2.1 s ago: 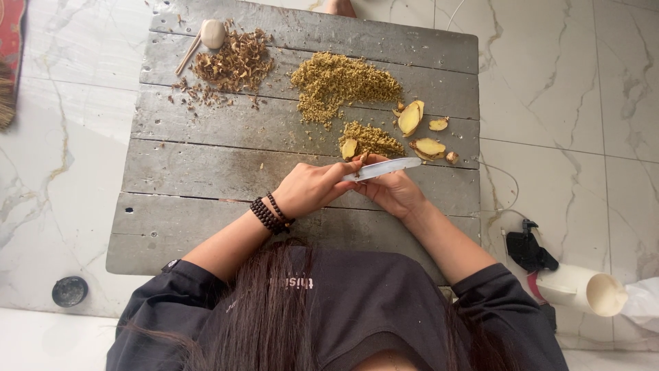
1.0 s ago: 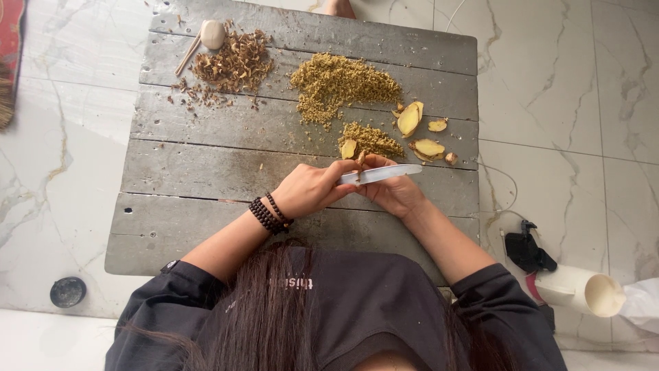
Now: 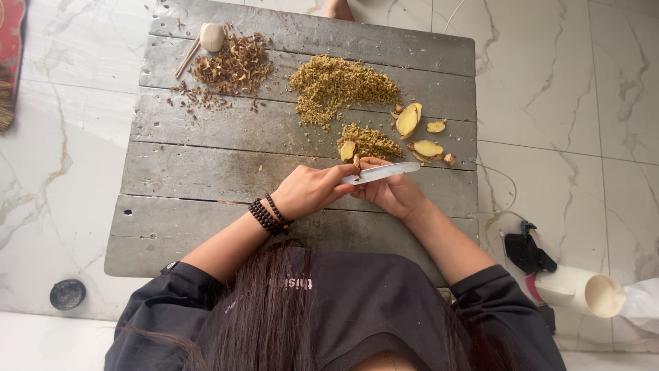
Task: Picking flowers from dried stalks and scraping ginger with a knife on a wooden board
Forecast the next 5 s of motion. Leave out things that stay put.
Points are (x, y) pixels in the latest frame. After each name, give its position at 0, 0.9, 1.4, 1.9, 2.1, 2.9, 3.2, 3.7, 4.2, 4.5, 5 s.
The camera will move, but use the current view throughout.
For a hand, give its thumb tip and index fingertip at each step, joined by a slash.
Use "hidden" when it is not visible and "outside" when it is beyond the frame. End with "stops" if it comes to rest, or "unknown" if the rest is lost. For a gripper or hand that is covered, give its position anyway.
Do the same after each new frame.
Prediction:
knife with yellow handle: (349, 179) (348, 179) (348, 179) (225, 105) (228, 109) (334, 152) (344, 175) (346, 178) (347, 178) (346, 177) (348, 182)
small ginger slice with brown skin: (357, 166) (358, 167) (358, 168) (358, 166) (358, 166) (351, 173) (355, 179) (357, 184) (357, 185) (357, 182) (358, 188)
left hand: (348, 185)/(354, 167) (348, 186)/(353, 166) (349, 186)/(354, 167) (225, 96)/(230, 84) (238, 98)/(243, 98) (339, 162)/(348, 149) (347, 177)/(357, 147) (347, 186)/(363, 152) (348, 185)/(365, 155) stops
right hand: (367, 165)/(360, 161) (364, 166)/(362, 166) (365, 167)/(364, 165) (362, 164)/(358, 160) (363, 163)/(358, 159) (357, 168)/(356, 169) (359, 167)/(356, 166) (367, 170)/(362, 166) (368, 170)/(360, 165) (368, 171)/(362, 166) (367, 177)/(359, 175)

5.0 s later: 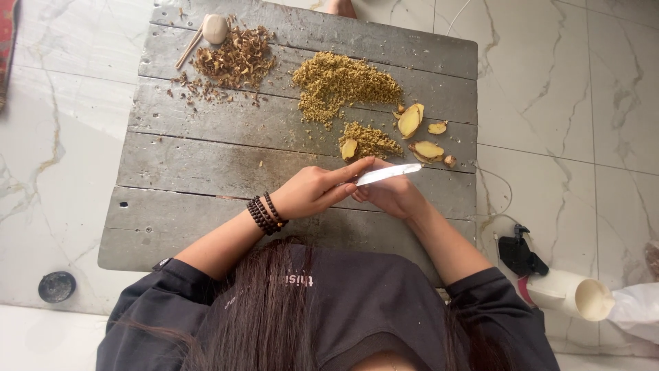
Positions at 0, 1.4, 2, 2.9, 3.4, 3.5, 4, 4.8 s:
knife with yellow handle: (352, 182) (347, 178) (346, 178) (346, 170) (345, 177) stops
left hand: (353, 188)/(373, 156) (348, 185)/(364, 151) (347, 182)/(365, 153) (345, 175)/(361, 153) (348, 184)/(364, 153) stops

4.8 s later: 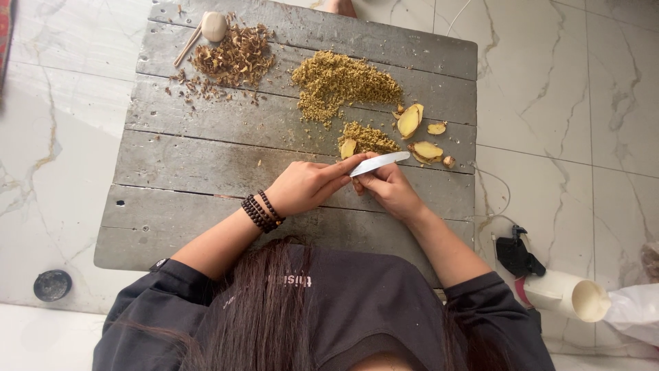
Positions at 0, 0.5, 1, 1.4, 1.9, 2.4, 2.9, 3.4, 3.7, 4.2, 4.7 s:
knife with yellow handle: (345, 175) (337, 147) (228, 97) (230, 102) (247, 104) (328, 130) (331, 154) (341, 175) (340, 176) (344, 185) (350, 190)
small ginger slice with brown skin: (356, 180) (353, 169) (353, 168) (352, 168) (352, 168) (353, 167) (355, 168) (355, 179) (352, 181) (361, 177) (362, 185)
left hand: (345, 181)/(363, 155) (332, 156)/(344, 130) (227, 85)/(245, 89) (232, 88)/(247, 96) (247, 91)/(268, 96) (319, 140)/(335, 117) (331, 152)/(343, 124) (345, 183)/(361, 151) (344, 182)/(363, 149) (346, 198)/(366, 162) (350, 199)/(373, 167)
right hand: (358, 173)/(355, 168) (358, 167)/(353, 163) (358, 166)/(351, 161) (357, 165)/(351, 161) (357, 165)/(351, 161) (358, 164)/(351, 161) (358, 165)/(353, 163) (356, 173)/(356, 165) (355, 171)/(353, 163) (358, 179)/(355, 175) (364, 187)/(357, 182)

